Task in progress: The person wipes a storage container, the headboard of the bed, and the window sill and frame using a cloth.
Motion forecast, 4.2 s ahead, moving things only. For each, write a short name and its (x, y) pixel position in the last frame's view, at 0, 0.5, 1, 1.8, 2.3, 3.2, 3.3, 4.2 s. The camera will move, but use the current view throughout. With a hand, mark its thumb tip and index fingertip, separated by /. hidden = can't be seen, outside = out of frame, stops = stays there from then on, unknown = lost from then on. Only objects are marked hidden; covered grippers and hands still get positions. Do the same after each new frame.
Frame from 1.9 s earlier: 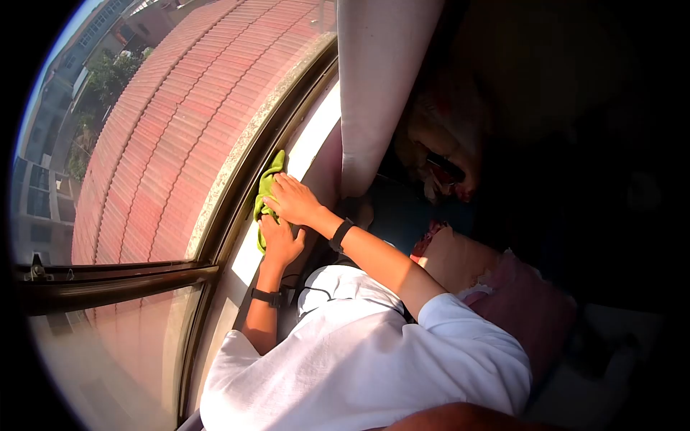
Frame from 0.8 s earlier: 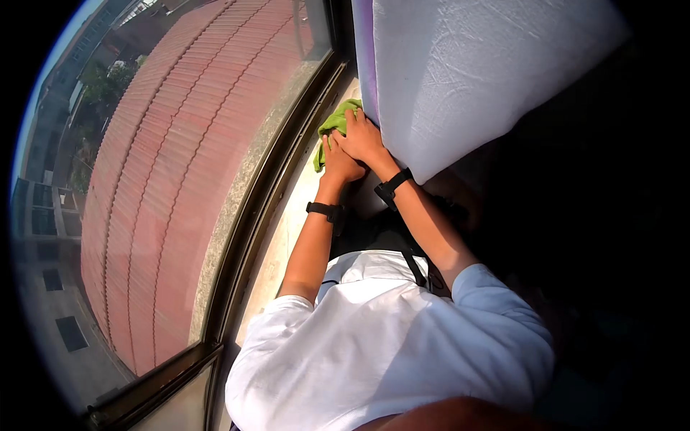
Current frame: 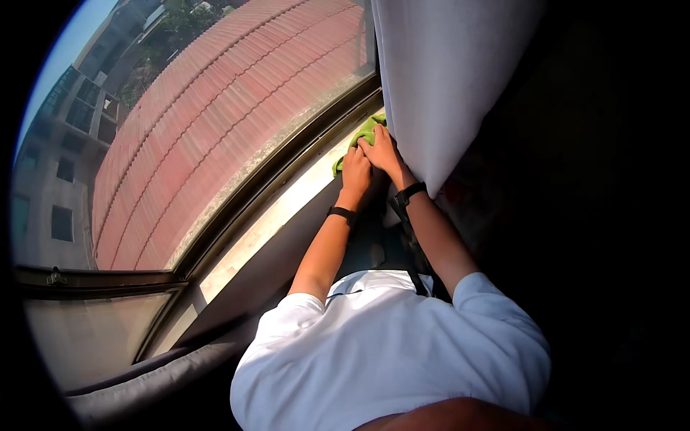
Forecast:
green cloth: (362, 137) (318, 193) (240, 260) (219, 269) (231, 265) (187, 319) (183, 322) (170, 333)
left hand: (367, 165)/(369, 155) (324, 219)/(320, 209) (247, 276)/(241, 272) (241, 280)/(238, 275) (240, 281)/(238, 275) (209, 328)/(201, 322) (202, 331)/(193, 325) (179, 342)/(181, 342)
right hand: (359, 139)/(372, 126) (314, 197)/(328, 177) (234, 271)/(242, 246) (221, 280)/(228, 258) (225, 269)/(242, 257) (185, 330)/(189, 320) (181, 328)/(186, 318) (172, 340)/(175, 331)

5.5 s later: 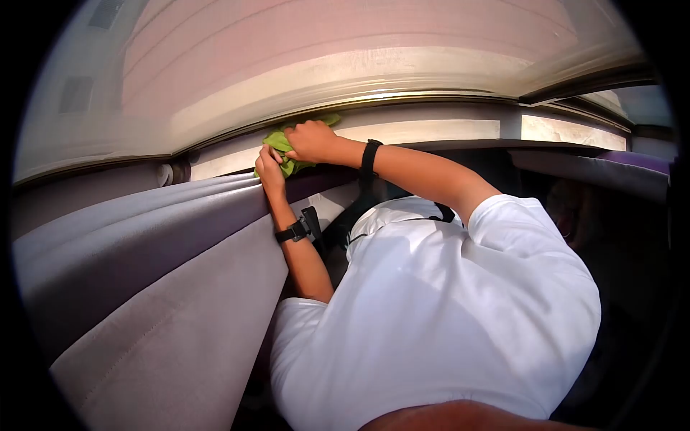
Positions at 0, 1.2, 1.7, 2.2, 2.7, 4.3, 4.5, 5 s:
green cloth: (285, 144) (244, 149) (254, 141) (264, 139) (258, 169) hidden hidden hidden
left hand: (264, 142)/(278, 157) (234, 146)/(235, 154) (250, 142)/(246, 153) (233, 148)/(244, 159) (227, 157)/(247, 156) unknown
right hand: (287, 153)/(296, 136) (235, 156)/(246, 149) (250, 157)/(256, 144) (263, 178)/(264, 152) (267, 223)/(270, 169) unknown

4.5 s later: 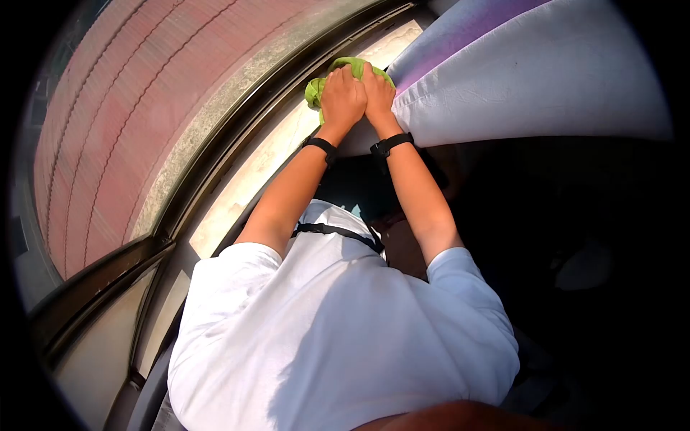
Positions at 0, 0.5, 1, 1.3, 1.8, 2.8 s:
green cloth: (340, 75) (323, 86) (317, 70) (327, 52) (357, 59) (162, 243)
left hand: (349, 82)/(344, 70) (349, 86)/(345, 81) (368, 66)/(357, 48) (367, 48)/(357, 38) (374, 61)/(368, 50) (178, 260)/(155, 248)
right hand: (349, 81)/(362, 73) (351, 80)/(361, 73) (360, 61)/(377, 47) (356, 50)/(370, 40) (364, 57)/(379, 55) (168, 251)/(172, 228)

